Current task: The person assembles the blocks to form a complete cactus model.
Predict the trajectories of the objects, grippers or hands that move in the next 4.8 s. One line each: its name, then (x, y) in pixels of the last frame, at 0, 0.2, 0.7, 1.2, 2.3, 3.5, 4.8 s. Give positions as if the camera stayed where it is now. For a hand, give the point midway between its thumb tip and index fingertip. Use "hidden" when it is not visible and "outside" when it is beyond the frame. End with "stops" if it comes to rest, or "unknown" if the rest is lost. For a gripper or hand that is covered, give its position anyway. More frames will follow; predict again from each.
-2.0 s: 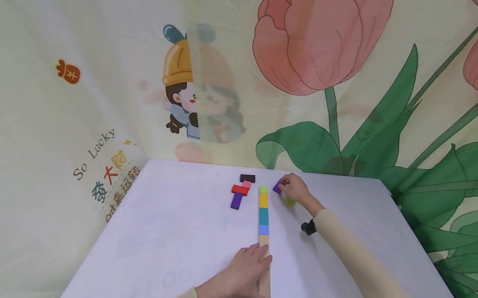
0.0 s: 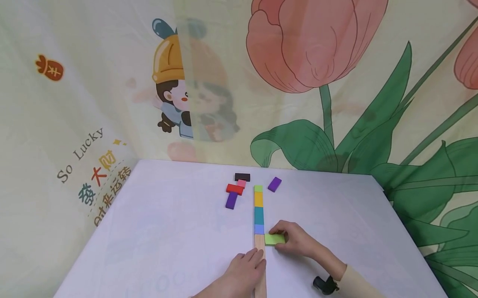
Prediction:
purple rectangular block: (275, 184) (275, 184) (275, 184) (275, 184) (272, 184) (280, 224) (281, 226)
right hand: (269, 242) (269, 242) (269, 243) (270, 235) (274, 182) (278, 221) (279, 223)

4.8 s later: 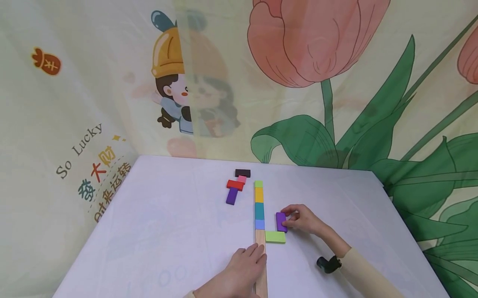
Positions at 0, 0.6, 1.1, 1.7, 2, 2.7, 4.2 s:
left hand: (264, 281) (264, 281) (263, 280) (264, 280) (263, 281) (261, 277) (259, 272)
right hand: (280, 219) (279, 224) (277, 230) (276, 228) (279, 214) (235, 197) (242, 171)

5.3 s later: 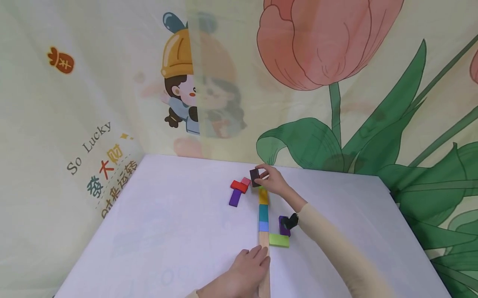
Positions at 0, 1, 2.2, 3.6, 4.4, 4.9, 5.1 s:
dark brown block: (255, 178) (283, 205) stops
left hand: (264, 281) (266, 281) (267, 283) (268, 283) (259, 237) (233, 201) (233, 202)
right hand: (254, 175) (283, 202) (282, 206) (281, 217) stops

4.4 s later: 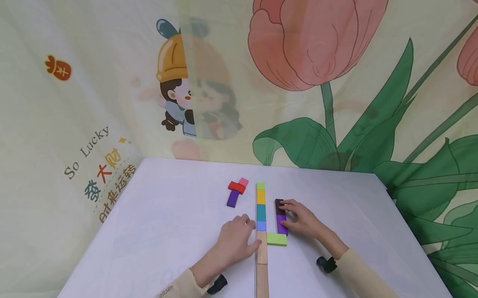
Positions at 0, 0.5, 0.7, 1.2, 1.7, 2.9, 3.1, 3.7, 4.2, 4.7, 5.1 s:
purple rectangular block: (233, 199) (233, 197) (234, 197) (241, 210) (246, 222) stops
red rectangular block: (237, 187) (237, 187) (237, 187) (237, 187) (237, 187) (237, 187) (237, 187) (237, 187) (238, 186) (237, 188) (239, 199)
left hand: (256, 236) (230, 201) (230, 203) (235, 212) (240, 223) (244, 224) (244, 223) (241, 200) (237, 189) (236, 186) (240, 194)

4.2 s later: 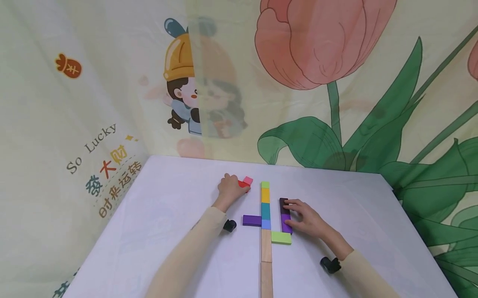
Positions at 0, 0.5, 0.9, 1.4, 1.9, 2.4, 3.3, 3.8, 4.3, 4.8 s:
red rectangular block: (243, 185) (242, 187) (244, 197) (243, 205) stops
small pink block: (248, 180) (248, 180) (248, 180) (248, 180) (248, 180) (248, 180) (248, 180) (248, 179) (247, 186) (245, 194)
left hand: (242, 187) (241, 184) (244, 193) (244, 200) (244, 201) (245, 202) (244, 182) (248, 180) (247, 184) (244, 192)

